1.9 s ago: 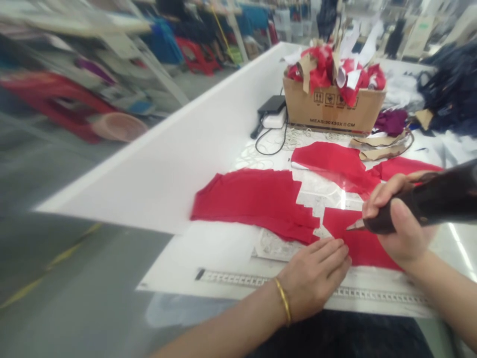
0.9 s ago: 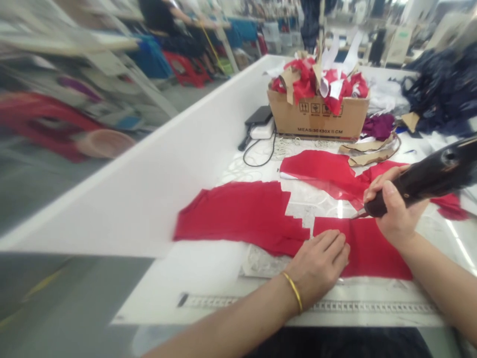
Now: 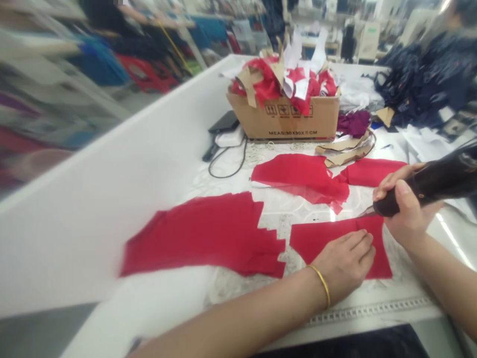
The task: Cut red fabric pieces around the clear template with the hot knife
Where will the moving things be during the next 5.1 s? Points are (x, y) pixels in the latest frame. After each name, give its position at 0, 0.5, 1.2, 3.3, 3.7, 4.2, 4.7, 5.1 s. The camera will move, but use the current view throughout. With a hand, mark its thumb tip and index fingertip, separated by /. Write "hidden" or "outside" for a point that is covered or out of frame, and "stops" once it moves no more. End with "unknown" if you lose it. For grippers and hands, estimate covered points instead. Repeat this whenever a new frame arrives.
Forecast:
black hot knife: (432, 182) (447, 178) (468, 174) outside stops
red fabric piece: (335, 244) (335, 244) (335, 244) (278, 296) (195, 246) hidden hidden hidden
left hand: (366, 254)/(372, 248) (365, 256)/(372, 249) (362, 255)/(371, 247) (217, 272)/(226, 275) (121, 255)/(155, 247) unknown
right hand: (393, 181)/(396, 182) (401, 178)/(400, 183) (424, 169)/(425, 176) (338, 234)/(335, 237) (288, 247)/(287, 257) (340, 229)/(338, 212) (365, 202)/(369, 177) (370, 204)/(371, 181)

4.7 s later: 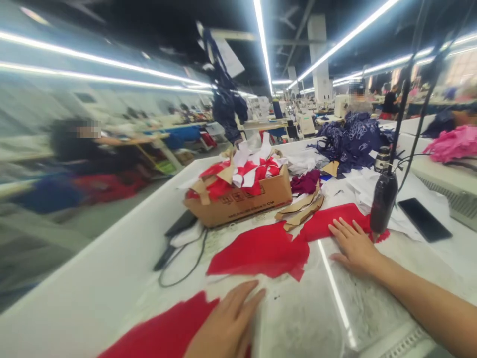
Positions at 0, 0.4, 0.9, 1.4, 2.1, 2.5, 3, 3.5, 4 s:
red fabric piece: (335, 220) (335, 220) (335, 220) (334, 226) (334, 228) (331, 269) (319, 299) (314, 304) (320, 302)
left hand: (249, 314)/(273, 290) (295, 274)/(315, 261) (304, 262)/(314, 259) (303, 262)/(318, 256) (316, 255)/(318, 260) (311, 299)/(297, 308) outside/(300, 316) (413, 357)/(386, 288) outside/(397, 314)
right hand: (328, 254)/(327, 227) (333, 255)/(330, 230) (336, 249)/(338, 246) (340, 243)/(340, 244) (343, 237)/(343, 244) (345, 236)/(342, 241) (341, 246)/(338, 246) (339, 238)/(336, 241) (338, 243)/(336, 245)

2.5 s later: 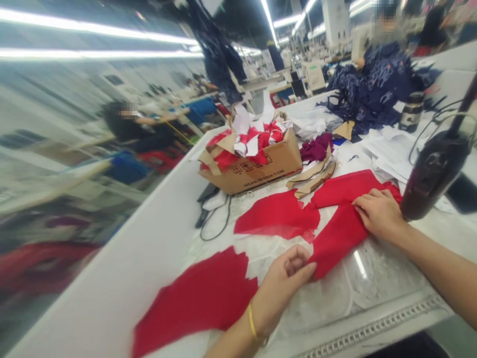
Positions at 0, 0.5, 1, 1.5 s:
red fabric piece: (339, 236) (328, 260) (323, 264) (329, 263)
left hand: (318, 263)/(305, 268) (310, 315)/(308, 274) (419, 319)/(398, 257) outside/(407, 284)
right hand: (356, 205)/(353, 209) (351, 214)/(349, 213) (349, 206)/(346, 209) (348, 211)/(346, 213)

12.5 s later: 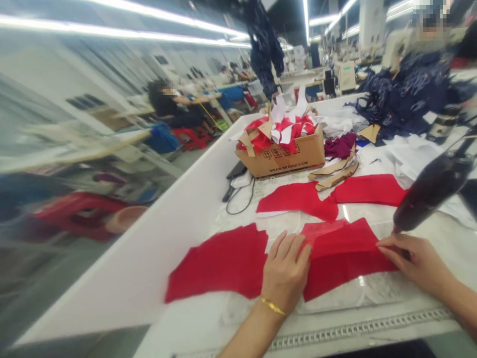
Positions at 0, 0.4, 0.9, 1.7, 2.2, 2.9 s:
black hot knife: (431, 189) (431, 189) (431, 189) (431, 189) (431, 189) (456, 184)
sheer red mesh piece: (339, 241) (342, 249) (355, 247) (361, 249) stops
left hand: (304, 250)/(311, 249) (300, 282)/(312, 280) (316, 277)/(325, 273) (352, 285)/(361, 266) (379, 296)/(374, 262) (438, 335)/(426, 275)
right hand: (384, 246)/(378, 251) (388, 244)/(381, 248) (414, 247)/(402, 249) (427, 245)/(417, 241) (422, 251)/(423, 246) (409, 211)/(421, 191)

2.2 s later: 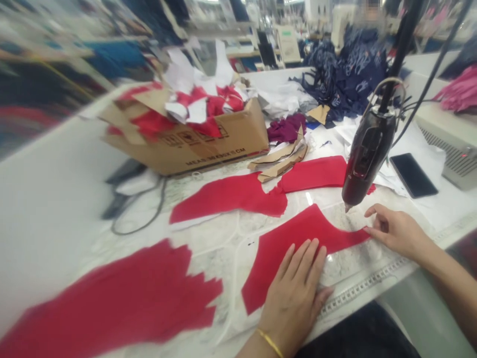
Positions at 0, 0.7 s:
black hot knife: (368, 156) (385, 158)
left hand: (328, 283)/(324, 249) (380, 296)/(371, 247)
right hand: (368, 226)/(368, 221) (348, 192)/(358, 170)

